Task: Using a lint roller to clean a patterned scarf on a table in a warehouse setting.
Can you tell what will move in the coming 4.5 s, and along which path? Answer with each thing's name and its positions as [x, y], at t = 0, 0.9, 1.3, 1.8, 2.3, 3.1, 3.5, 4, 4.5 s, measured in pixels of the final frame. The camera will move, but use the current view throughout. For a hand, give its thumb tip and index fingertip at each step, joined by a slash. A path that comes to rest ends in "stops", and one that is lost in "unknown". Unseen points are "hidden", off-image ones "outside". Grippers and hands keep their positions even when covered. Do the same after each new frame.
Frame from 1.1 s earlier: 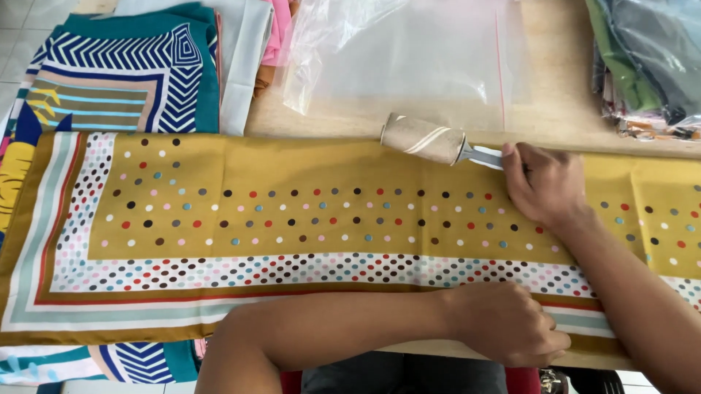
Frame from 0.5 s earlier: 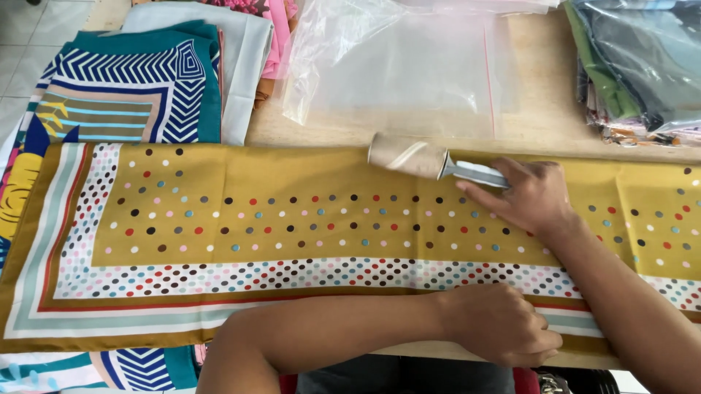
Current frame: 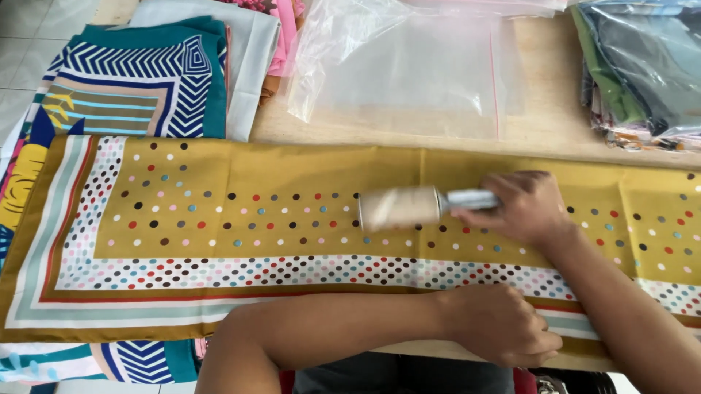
lint roller with gray handle: [421, 205] [415, 217] [404, 196] [412, 189] [402, 185] [414, 183] [415, 231] [433, 155] [390, 199]
left hand: [550, 355]/[528, 344] [552, 356]/[526, 343] [554, 355]/[523, 344] [554, 356]/[524, 344] [551, 354]/[520, 342] [555, 356]/[525, 345] [551, 357]/[531, 346] [553, 364]/[530, 346] [550, 351]/[559, 353]
right hand: [455, 213]/[488, 205] [455, 225]/[494, 211] [444, 206]/[465, 201] [458, 205]/[472, 202] [448, 197]/[467, 198] [468, 186]/[480, 193] [479, 188]/[485, 210] [499, 158]/[499, 184] [438, 159]/[455, 190]

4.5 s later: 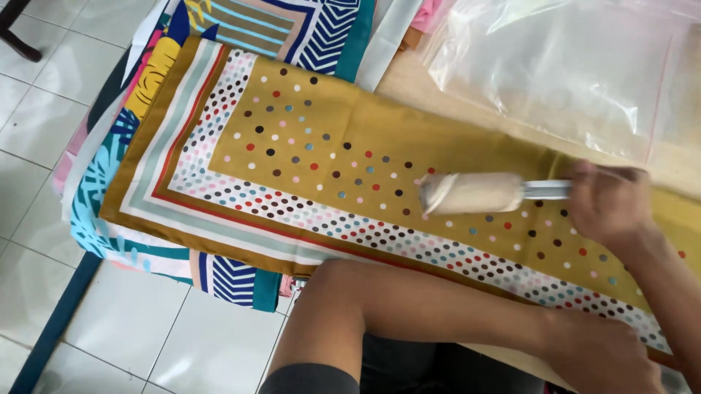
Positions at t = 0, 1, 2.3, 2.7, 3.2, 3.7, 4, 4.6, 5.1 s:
lint roller with gray handle: [498, 192] [430, 184] [450, 121] [437, 146] [441, 190] [459, 124] [453, 133] [437, 178] [456, 148]
left hand: outside outside/[625, 388] [658, 393]/[672, 393] [650, 393]/outside outside outside outside outside/[660, 393] outside
right hand: [577, 164]/[579, 202] [500, 132]/[508, 177] [527, 122]/[521, 152] [513, 129]/[509, 161] [508, 142]/[515, 172] [528, 127]/[524, 156] [522, 131]/[520, 162] [506, 142]/[508, 171] [530, 134]/[531, 164]

